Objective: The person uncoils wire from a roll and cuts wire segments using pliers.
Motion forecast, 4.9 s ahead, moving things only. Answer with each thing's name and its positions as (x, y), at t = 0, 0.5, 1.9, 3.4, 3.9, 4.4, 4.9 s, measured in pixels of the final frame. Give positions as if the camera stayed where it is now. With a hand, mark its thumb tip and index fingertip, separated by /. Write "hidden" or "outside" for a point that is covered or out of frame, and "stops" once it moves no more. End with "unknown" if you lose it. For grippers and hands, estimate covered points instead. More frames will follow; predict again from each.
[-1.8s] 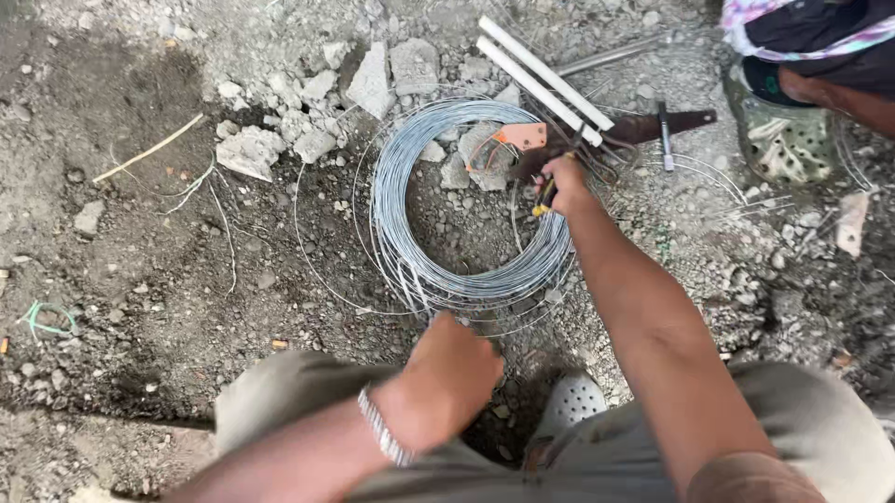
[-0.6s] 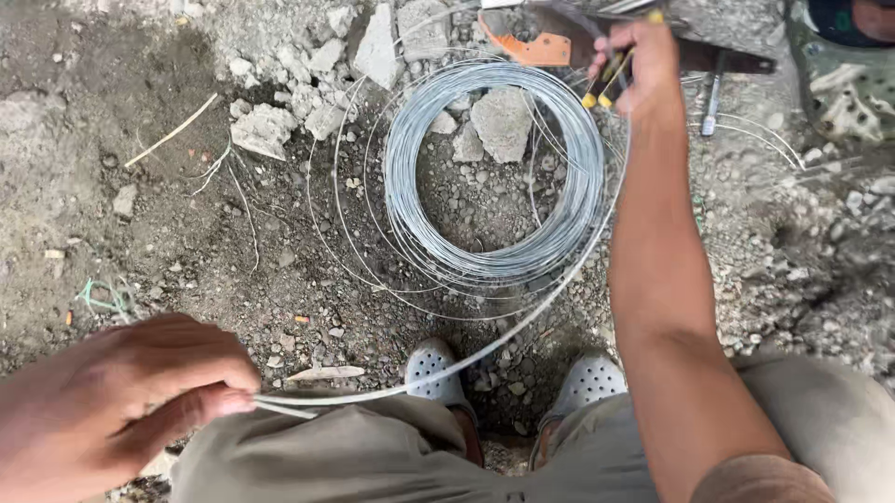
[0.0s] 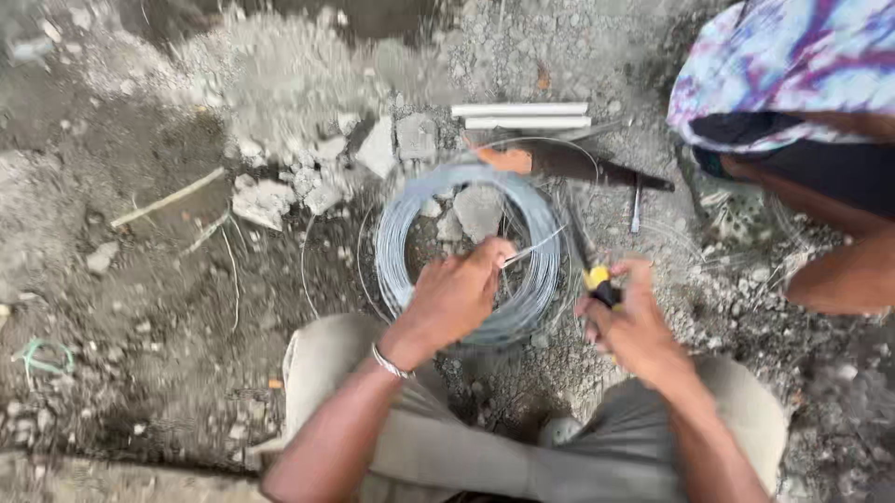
yellow and black pliers: (590, 268) (568, 272) (553, 281) (546, 280) (540, 284) (544, 268) (545, 274)
thin silver wire strand: (531, 247) (521, 230) (549, 251) (535, 234) (517, 225) (506, 214) (505, 216)
left hand: (492, 259)/(501, 242) (511, 259)/(517, 229) (520, 274)/(529, 274) (514, 256)/(517, 251) (500, 247)/(509, 246) (486, 234)/(495, 228) (493, 231)/(500, 231)
right hand: (589, 311)/(605, 260) (576, 345)/(541, 303) (557, 322)/(549, 287) (554, 337)/(538, 308) (545, 321)/(541, 306) (569, 300)/(568, 279) (553, 311)/(546, 298)

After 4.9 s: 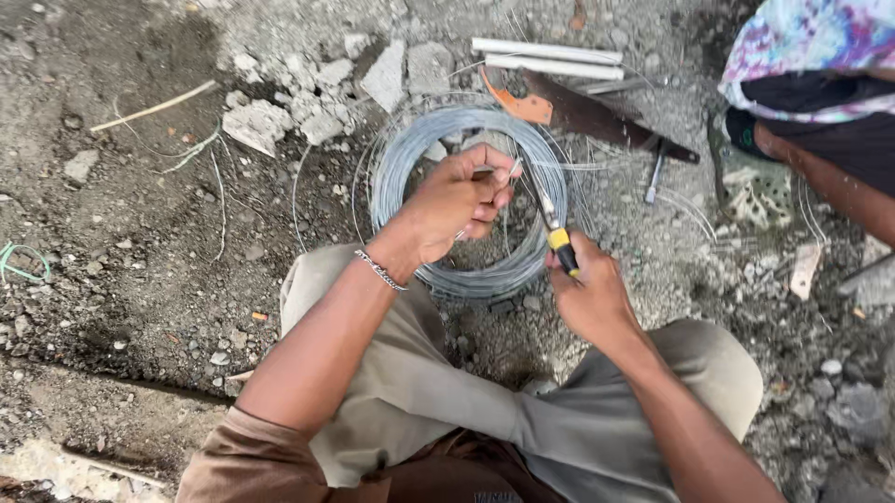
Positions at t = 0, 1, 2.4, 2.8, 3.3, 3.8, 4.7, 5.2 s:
yellow and black pliers: (554, 231) (512, 257) (582, 182) (553, 210) (556, 221) (572, 224) (566, 231) (565, 233)
thin silver wire strand: (520, 163) (492, 206) (531, 143) (531, 170) (522, 176) (540, 180) (545, 198) (543, 200)
left hand: (507, 178)/(514, 179) (443, 196)/(444, 195) (526, 189)/(538, 176) (535, 214)/(537, 197) (536, 217)/(530, 207) (541, 226)/(541, 208) (543, 236)/(545, 218) (541, 235)/(543, 217)
right hand: (557, 270)/(551, 256) (531, 289)/(523, 285) (548, 230)/(571, 212) (520, 252)/(550, 196) (536, 256)/(559, 214) (549, 258)/(565, 225) (538, 264)/(551, 242) (537, 263)/(549, 238)

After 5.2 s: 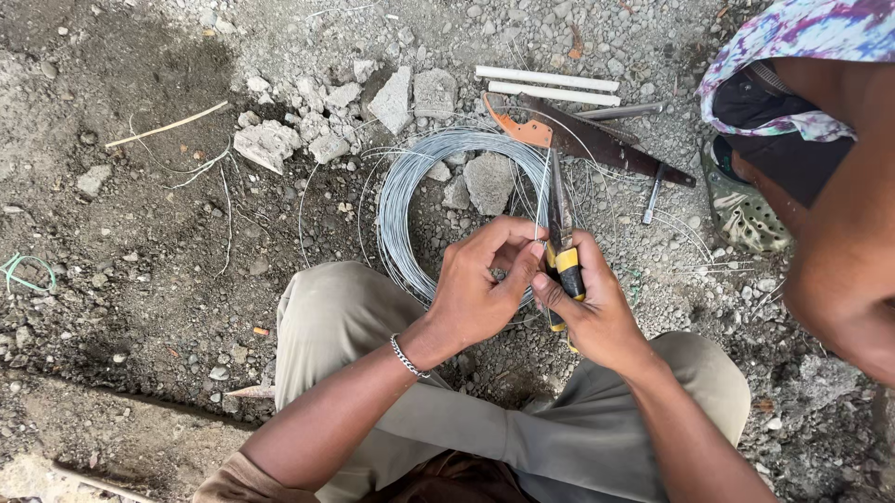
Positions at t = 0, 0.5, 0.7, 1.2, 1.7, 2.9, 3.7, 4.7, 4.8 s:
yellow and black pliers: (562, 249) (561, 249) (563, 249) (563, 251) (565, 255) (635, 214) (624, 209) (606, 220) (609, 219)
thin silver wire strand: (540, 217) (537, 220) (537, 220) (538, 222) (544, 225) (583, 249) (544, 200) (467, 241) (494, 242)
left hand: (537, 250)/(540, 233) (538, 252)/(539, 234) (539, 252)/(540, 233) (538, 256)/(542, 237) (547, 256)/(546, 239) (561, 277)/(566, 287) (517, 217)/(528, 231) (315, 126)/(325, 140) (350, 136)/(353, 136)
right hand: (535, 278)/(547, 253) (534, 279)/(544, 255) (536, 280)/(545, 255) (535, 282)/(542, 254) (539, 282)/(541, 257) (628, 253)/(610, 204) (603, 247)/(608, 196) (582, 274)/(578, 218) (583, 269)/(586, 216)

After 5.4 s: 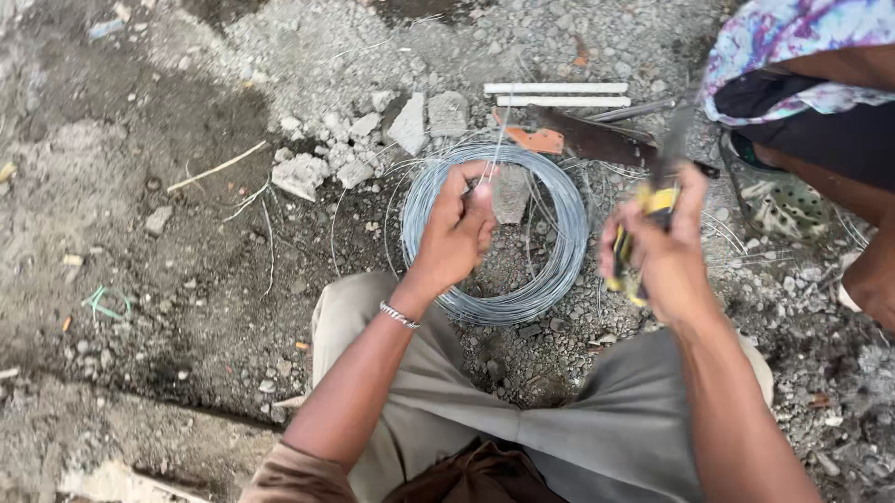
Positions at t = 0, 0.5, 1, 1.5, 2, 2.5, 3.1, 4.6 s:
yellow and black pliers: (653, 203) (566, 240) (551, 245) (551, 241) (547, 238) (549, 238) (554, 237) (637, 198)
thin silver wire strand: (494, 161) (525, 188) (534, 214) (533, 219) (532, 211) (516, 196) (514, 187) hidden
left hand: (495, 195)/(501, 177) (512, 213)/(518, 208) (523, 235)/(524, 239) (523, 236)/(526, 235) (518, 230)/(519, 225) (504, 215)/(509, 211) (501, 216)/(511, 212) unknown
right hand: (636, 212)/(669, 169) (576, 296)/(552, 279) (559, 297)/(553, 282) (559, 278)/(549, 242) (539, 262)/(544, 262) (549, 285)/(541, 273) (573, 269)/(565, 251) (635, 250)/(627, 246)

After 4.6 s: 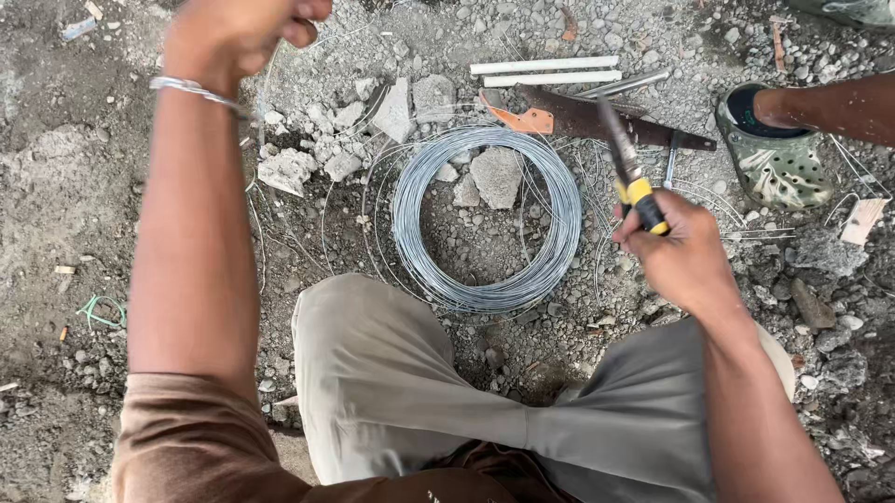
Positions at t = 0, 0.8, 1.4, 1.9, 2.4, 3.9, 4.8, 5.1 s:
yellow and black pliers: (633, 186) (596, 226) (564, 247) (564, 248) (562, 249) (567, 247) (573, 246) (565, 248)
thin silver wire strand: hidden (523, 233) (538, 250) (537, 251) (536, 249) (541, 253) (552, 267) (546, 262)
right hand: (632, 242)/(624, 238) (571, 244)/(573, 225) (555, 249)/(543, 237) (551, 251)/(543, 240) (549, 254)/(539, 236) (557, 245)/(541, 234) (560, 242)/(552, 241) (556, 240)/(548, 252)

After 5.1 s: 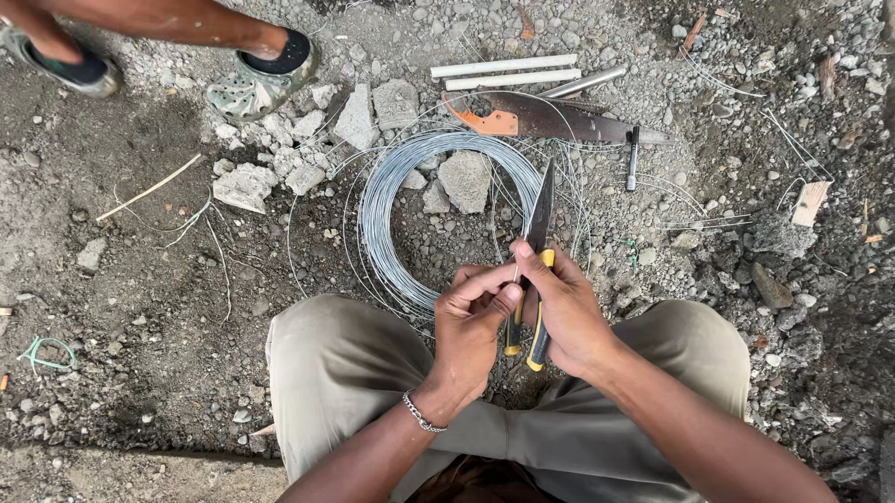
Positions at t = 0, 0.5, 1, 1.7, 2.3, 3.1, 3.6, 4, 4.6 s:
yellow and black pliers: (536, 257) (540, 258) (588, 242) (599, 233) (561, 245) (461, 367) (520, 303) (570, 244) (610, 215)
thin silver wire strand: (517, 272) (523, 277) (550, 297) (543, 284) (457, 213) (337, 264) (440, 192) (406, 110) (455, 148)
left hand: (521, 292)/(523, 267) (525, 295)/(523, 273) (525, 299)/(523, 302) (524, 309)/(541, 311) (424, 236)/(437, 242) (259, 169)/(278, 173) (442, 206)/(419, 156) (406, 136)/(430, 140) (434, 177)/(445, 173)
right hand: (526, 249)/(519, 262) (529, 253)/(520, 253) (579, 218)/(570, 229) (597, 242)/(570, 212) (530, 278)/(522, 201) (443, 403)/(446, 374) (499, 336)/(503, 322) (552, 248)/(571, 189) (589, 269)/(580, 211)

